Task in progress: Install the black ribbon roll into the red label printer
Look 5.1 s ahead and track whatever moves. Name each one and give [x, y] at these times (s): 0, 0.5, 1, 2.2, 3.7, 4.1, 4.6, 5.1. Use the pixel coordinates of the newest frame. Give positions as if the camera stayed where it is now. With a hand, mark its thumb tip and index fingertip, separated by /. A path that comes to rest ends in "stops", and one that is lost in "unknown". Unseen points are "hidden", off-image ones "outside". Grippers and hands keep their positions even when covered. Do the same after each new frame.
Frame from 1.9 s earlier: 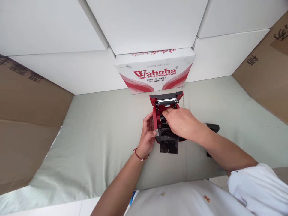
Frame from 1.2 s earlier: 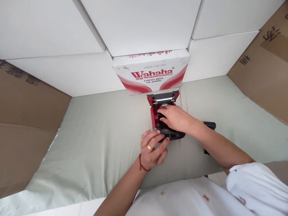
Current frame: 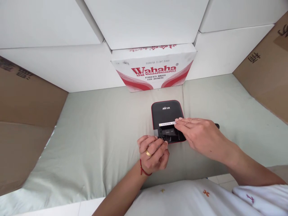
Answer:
black ribbon roll: hidden hidden hidden [170, 124] [192, 150] stops
black ribbon roll: [217, 126] [217, 126] [217, 126] [217, 126] [172, 122] [166, 119] [167, 120] hidden
left hand: [163, 146]/[170, 144] [155, 138]/[156, 137] [156, 132]/[146, 112] [157, 132]/[152, 115] [152, 133]/[149, 124] [168, 144]/[176, 138] [172, 144]/[182, 139] [172, 143]/[182, 140]
right hand: [186, 129]/[173, 128] [173, 150]/[161, 150] [171, 151]/[161, 151] [173, 122]/[170, 118] [173, 118]/[168, 114] [169, 114]/[163, 112] [179, 93]/[170, 88] [184, 127]/[172, 126]

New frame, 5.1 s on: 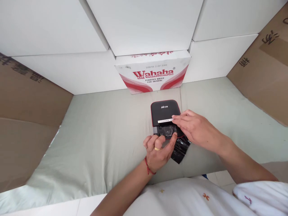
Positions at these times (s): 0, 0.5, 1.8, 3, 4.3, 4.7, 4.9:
black ribbon roll: [182, 147] [182, 147] [182, 147] [182, 147] [164, 118] stops
black ribbon roll: hidden hidden [165, 119] [210, 132] [208, 129] stops
left hand: [170, 140]/[178, 135] [171, 141]/[178, 134] [156, 127]/[148, 108] [156, 127]/[151, 109] [156, 127]/[152, 110] [156, 126]/[152, 113] [163, 132]/[153, 113]
right hand: [180, 124]/[170, 123] [184, 126]/[171, 124] [174, 119]/[166, 119] [196, 130]/[193, 129] [166, 113]/[161, 108] [170, 139]/[164, 138] [173, 139]/[164, 139]

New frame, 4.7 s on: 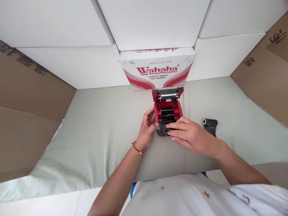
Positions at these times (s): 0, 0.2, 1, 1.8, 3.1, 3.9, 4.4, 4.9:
black ribbon roll: [168, 116] [168, 116] [168, 117] hidden [166, 115] [182, 116] [191, 146] [191, 146]
left hand: [159, 123]/[155, 109] [166, 129]/[156, 110] [166, 132]/[148, 110] [164, 133]/[159, 119] [159, 125]/[154, 111] stops
right hand: [173, 135]/[166, 135] [175, 136]/[167, 135] [178, 98]/[173, 91] [180, 118]/[178, 121] [171, 110]/[168, 111] [186, 117]/[184, 114] [210, 121]/[206, 118] [212, 122]/[207, 117]

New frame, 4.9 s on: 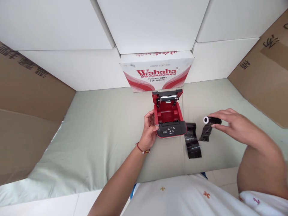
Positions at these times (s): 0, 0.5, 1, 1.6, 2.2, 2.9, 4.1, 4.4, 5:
black ribbon roll: [210, 124] [168, 118] [165, 116] [167, 117] hidden hidden [166, 119] [164, 118] [207, 133]
left hand: [158, 126]/[154, 112] [154, 128]/[151, 119] [169, 138]/[176, 130] [171, 141]/[181, 134] [172, 140]/[181, 134] [158, 126]/[150, 112] [158, 127]/[154, 112] stops
right hand: [210, 123]/[205, 118] [171, 114]/[167, 110] [166, 113]/[161, 110] [172, 105]/[167, 99] [184, 124]/[170, 122] [182, 141]/[169, 142] [169, 114]/[167, 116] [169, 116]/[167, 114] [206, 125]/[203, 122]

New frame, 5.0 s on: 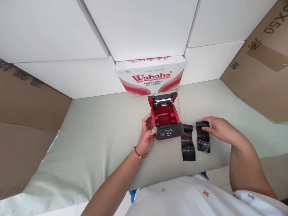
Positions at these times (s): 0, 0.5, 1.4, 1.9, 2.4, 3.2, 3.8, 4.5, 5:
black ribbon roll: [188, 138] [189, 135] [163, 119] stops
left hand: [155, 129]/[151, 116] [155, 129]/[151, 116] [155, 129]/[152, 117] [163, 143]/[168, 137] [160, 139]/[165, 133] [158, 139]/[165, 137] [158, 139]/[165, 137] [154, 127]/[146, 113] [156, 128]/[147, 111]
right hand: [203, 125]/[200, 123] [188, 129]/[183, 125] [168, 114]/[164, 111] [164, 115]/[161, 113] [176, 136]/[166, 132] [173, 113]/[167, 108] [179, 124]/[173, 121] [169, 141]/[162, 136] [167, 148]/[155, 145]

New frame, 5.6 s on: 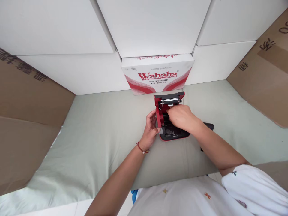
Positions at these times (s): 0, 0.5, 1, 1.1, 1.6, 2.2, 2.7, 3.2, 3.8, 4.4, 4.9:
black ribbon roll: [168, 120] [183, 123] [202, 154] stops
black ribbon roll: [209, 127] [209, 127] [209, 127] [208, 133] [206, 135] [183, 126] [168, 119] [171, 119] hidden hidden hidden
left hand: [161, 129]/[156, 111] [161, 129]/[156, 111] [161, 129]/[156, 112] [161, 128]/[156, 112] [161, 128]/[156, 112] [161, 128]/[156, 113] [161, 136]/[161, 125] [178, 143]/[185, 131] [176, 142]/[186, 134] [161, 131]/[160, 122] [161, 127]/[153, 111]
right hand: [172, 115]/[171, 118] [185, 125]/[183, 121] [201, 122]/[199, 118] [205, 124]/[202, 122] [204, 128]/[198, 125] [179, 120]/[172, 117] [169, 113]/[165, 113] [180, 95]/[175, 87] [187, 125]/[175, 125] [187, 137]/[172, 139] [186, 142]/[177, 145]

